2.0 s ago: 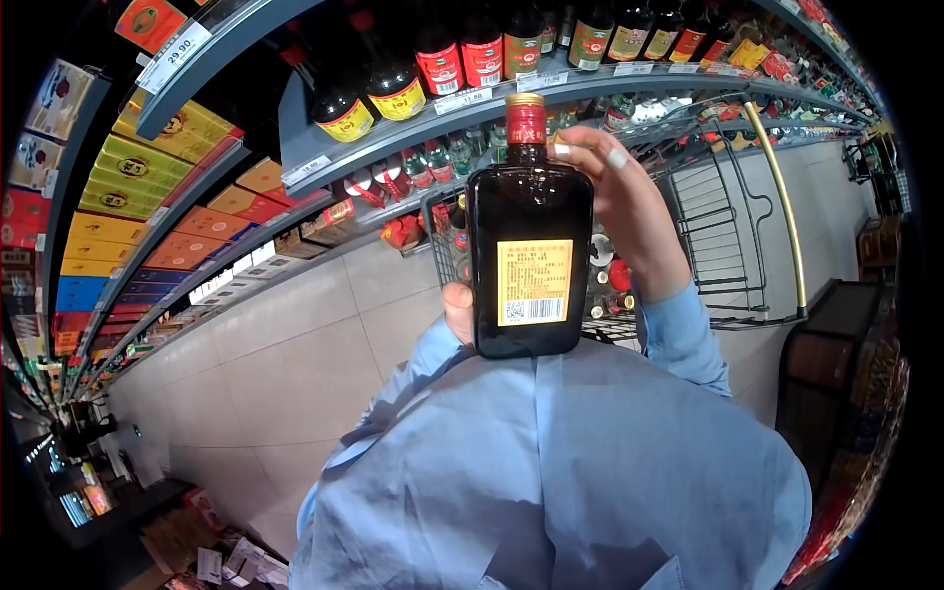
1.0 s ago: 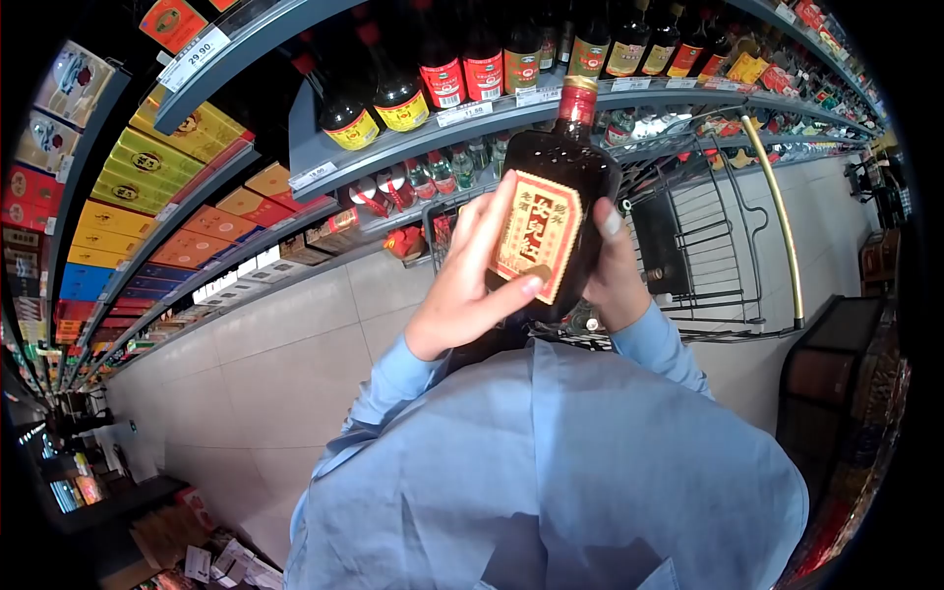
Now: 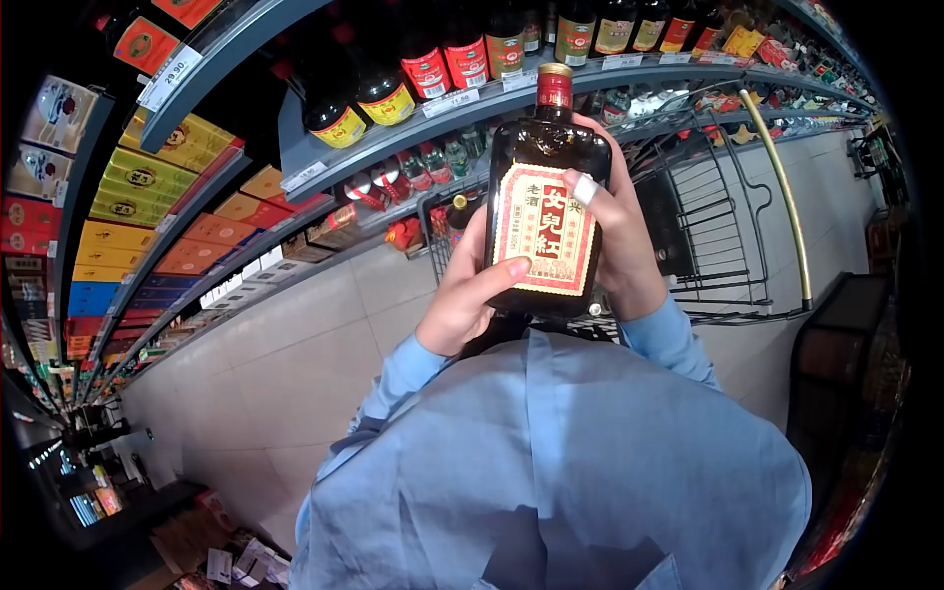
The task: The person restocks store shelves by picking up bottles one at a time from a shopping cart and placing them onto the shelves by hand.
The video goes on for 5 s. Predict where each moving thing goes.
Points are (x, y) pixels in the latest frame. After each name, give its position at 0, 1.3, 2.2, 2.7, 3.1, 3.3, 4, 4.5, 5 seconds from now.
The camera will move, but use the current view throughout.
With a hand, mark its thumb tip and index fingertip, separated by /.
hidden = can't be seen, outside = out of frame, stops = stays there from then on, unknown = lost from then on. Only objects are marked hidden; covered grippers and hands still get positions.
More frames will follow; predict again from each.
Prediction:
dark square wine bottle with red and cream label: (547, 209) (505, 169) hidden outside outside outside outside outside outside
wire shopping cart with yellow handle: (652, 233) (652, 233) (652, 233) (652, 233) (652, 233) (652, 233) (652, 233) (652, 233) (584, 227)
left hand: (523, 255)/(518, 200) (499, 244)/(428, 141) unknown
right hand: (571, 171)/(577, 120) (475, 63)/(466, 14) unknown

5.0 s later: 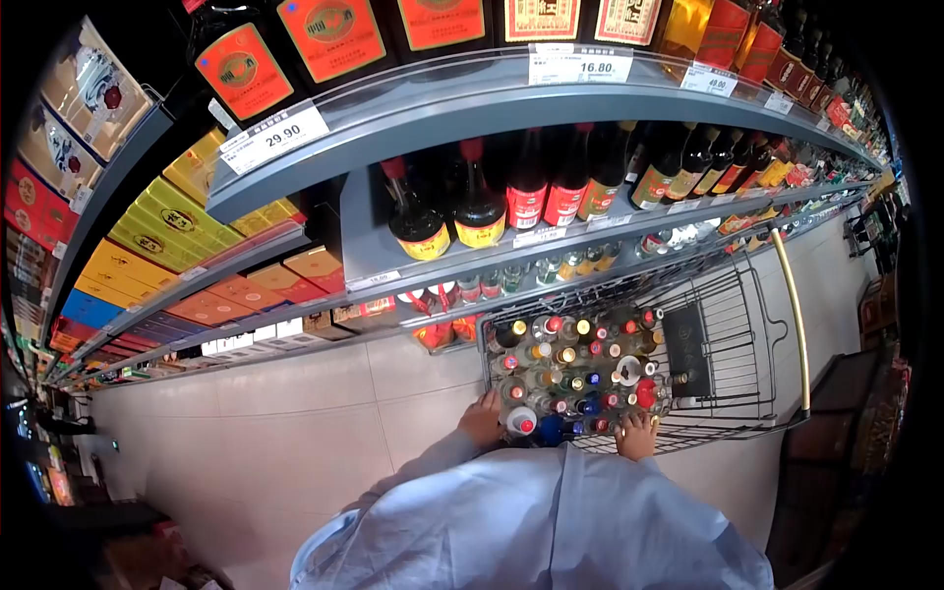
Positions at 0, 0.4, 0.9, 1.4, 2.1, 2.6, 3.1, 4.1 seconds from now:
wire shopping cart with yellow handle: (627, 361) (632, 363) (638, 370) (647, 367) (660, 361) (683, 359) (708, 354) (750, 327)
left hand: (502, 429)/(496, 394) (506, 385)/(478, 362) (513, 390)/(488, 361) (521, 383)/(505, 351) (544, 391)/(527, 364) (577, 396)/(561, 369) (614, 397)/(600, 370) (671, 340)/(676, 336)
right hand: (615, 428)/(624, 416) (617, 432)/(632, 418) (627, 432)/(637, 422) (638, 425)/(644, 424) (655, 427)/(664, 413) (682, 421)/(688, 412) (709, 417)/(713, 410) (698, 396)/(708, 386)

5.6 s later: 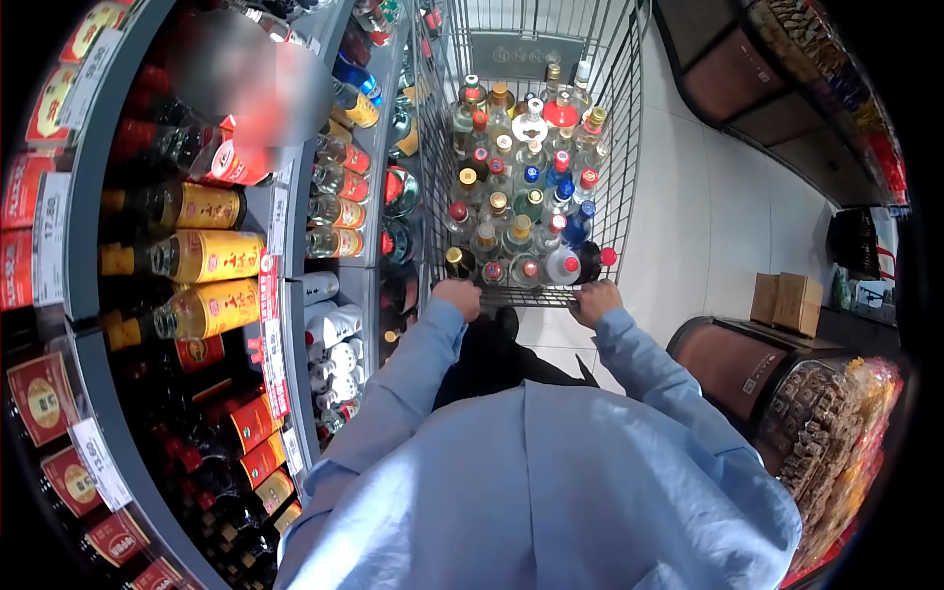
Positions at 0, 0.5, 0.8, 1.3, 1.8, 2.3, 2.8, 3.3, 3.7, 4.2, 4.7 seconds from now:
wire shopping cart with yellow handle: (534, 140) (532, 79) (526, 54) (528, 24) (517, 9) stops
white bottle with red cap: (562, 265) (562, 265) (562, 265) (567, 120) (570, 126) (571, 103) (583, 47) (450, 86) (384, 235) (335, 312) (330, 326)
left hand: (472, 301)/(470, 299) (480, 226)/(479, 228) (485, 187)/(485, 192) (487, 161)/(488, 164) (535, 133)/(522, 122) (543, 131)/(531, 114) (590, 85)/(562, 39) (487, 128)/(420, 97) (420, 255)/(356, 251) (363, 294)/(340, 323) (356, 308)/(343, 316)
right hand: (573, 304)/(582, 301) (582, 236)/(590, 235) (583, 200)/(588, 201) (573, 120)/(574, 108) (564, 128)/(572, 118) (581, 96)/(590, 93) (593, 16)/(603, 19) (441, 44)/(438, 28) (384, 214)/(359, 196) (329, 320)/(320, 305) (318, 322)/(297, 313)

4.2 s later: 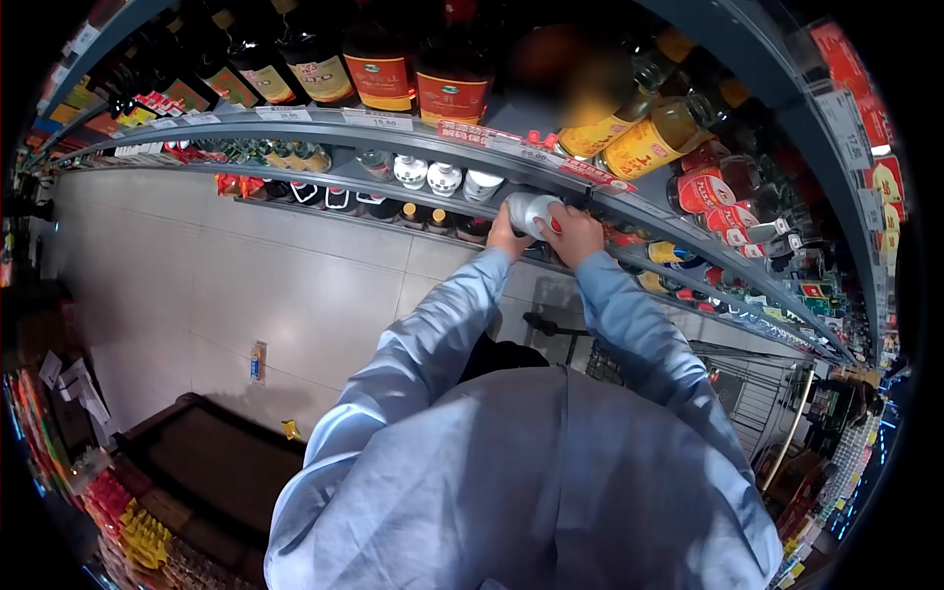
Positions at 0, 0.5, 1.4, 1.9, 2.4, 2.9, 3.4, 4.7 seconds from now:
white bottle with red cap: (531, 214) (515, 196) stops
left hand: (533, 239)/(505, 202) (525, 232)/(513, 208) (499, 263)/(498, 233) (489, 270)/(489, 236) (495, 267)/(493, 234) (500, 264)/(496, 235) (502, 264)/(498, 235) (578, 296)/(587, 286)
right hand: (539, 221)/(555, 217) (518, 185)/(530, 162) (518, 169)/(530, 147) (513, 183)/(526, 155) (523, 174)/(536, 147) (513, 164)/(530, 147) (524, 172)/(533, 150) (615, 335)/(616, 325)

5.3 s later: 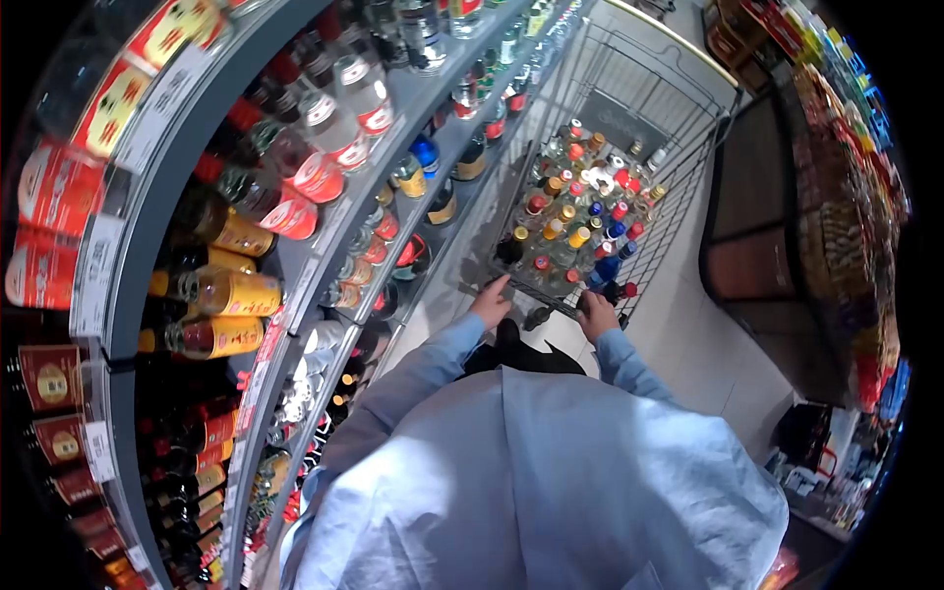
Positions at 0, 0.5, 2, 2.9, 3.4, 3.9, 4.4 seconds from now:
clear glass bottle with red and cream label: (565, 280) (565, 280) (572, 280) (538, 267) (407, 365) (312, 495) (301, 503)
left hand: (507, 304)/(506, 274) (513, 294)/(504, 265) (513, 300)/(517, 285) (473, 280)/(530, 282) (441, 399)/(407, 348) (353, 499)/(316, 462) (335, 490)/(295, 471)
right hand: (578, 315)/(585, 293) (577, 301)/(582, 281) (567, 273)/(573, 267) (555, 163)/(543, 180) (382, 261)/(391, 287) (295, 447)/(301, 451) (301, 491)/(296, 486)

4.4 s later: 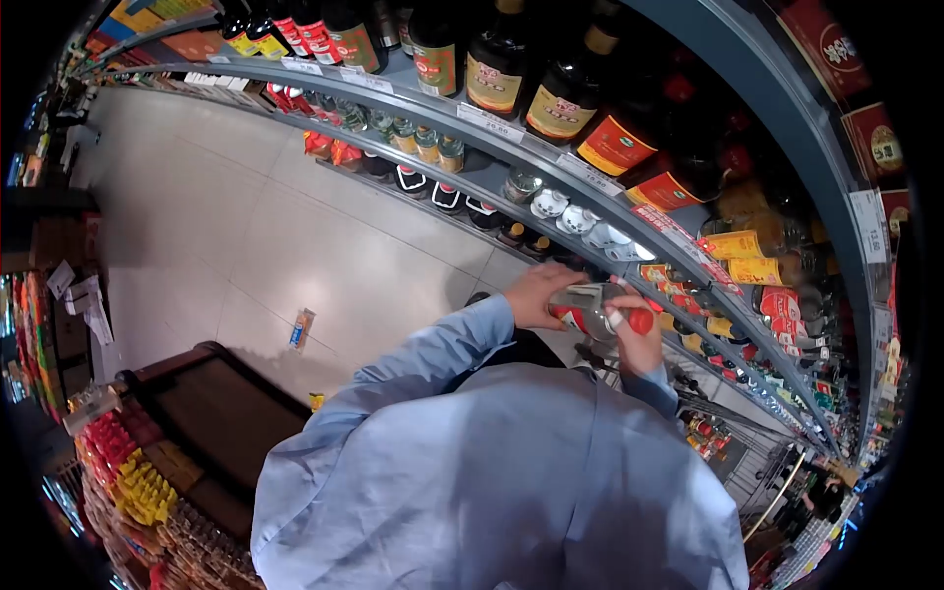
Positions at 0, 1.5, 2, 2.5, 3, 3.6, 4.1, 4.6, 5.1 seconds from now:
clear glass bottle with red and cream label: (590, 311) (477, 168) (482, 167) (478, 163) hidden hidden hidden hidden hidden
left hand: (562, 326)/(581, 270) (483, 191)/(484, 172) (487, 191)/(486, 170) (479, 237)/(486, 222) (465, 255)/(479, 250) (618, 381)/(622, 377) (671, 442)/(669, 438) (687, 433)/(687, 430) (677, 426)/(677, 425)
right hand: (607, 313)/(610, 304) (476, 158)/(488, 154) (490, 155)/(507, 142) (503, 205)/(517, 183) (560, 294)/(559, 283) (633, 431)/(639, 425) (664, 458)/(667, 457) (665, 438)/(670, 431) (666, 435)/(666, 433)

